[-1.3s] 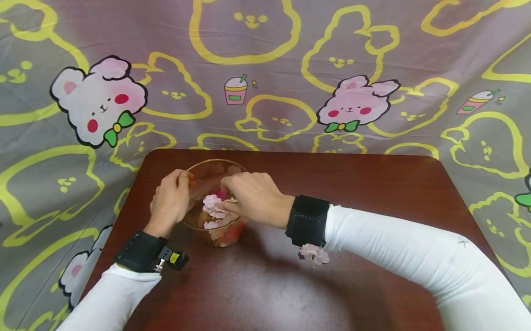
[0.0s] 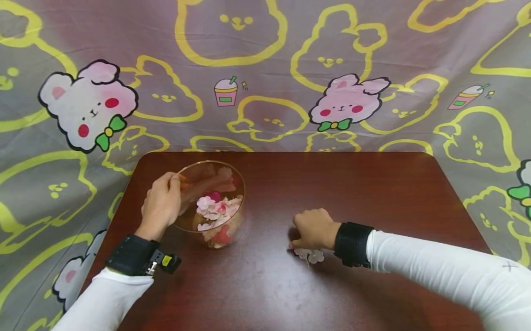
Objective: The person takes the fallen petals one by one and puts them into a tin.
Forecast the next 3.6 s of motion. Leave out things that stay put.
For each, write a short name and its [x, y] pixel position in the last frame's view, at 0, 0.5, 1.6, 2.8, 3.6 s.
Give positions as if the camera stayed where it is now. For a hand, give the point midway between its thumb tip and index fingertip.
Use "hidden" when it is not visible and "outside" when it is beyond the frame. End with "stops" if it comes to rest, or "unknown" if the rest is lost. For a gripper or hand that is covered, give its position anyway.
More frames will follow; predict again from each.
pale pink petal cluster: [309, 255] [316, 254] [259, 197] [207, 211] [207, 211]
left hand: [172, 176] [172, 176] [172, 176] [172, 174] [190, 157]
right hand: [285, 238] [293, 243] [240, 183] [204, 191] [231, 178]

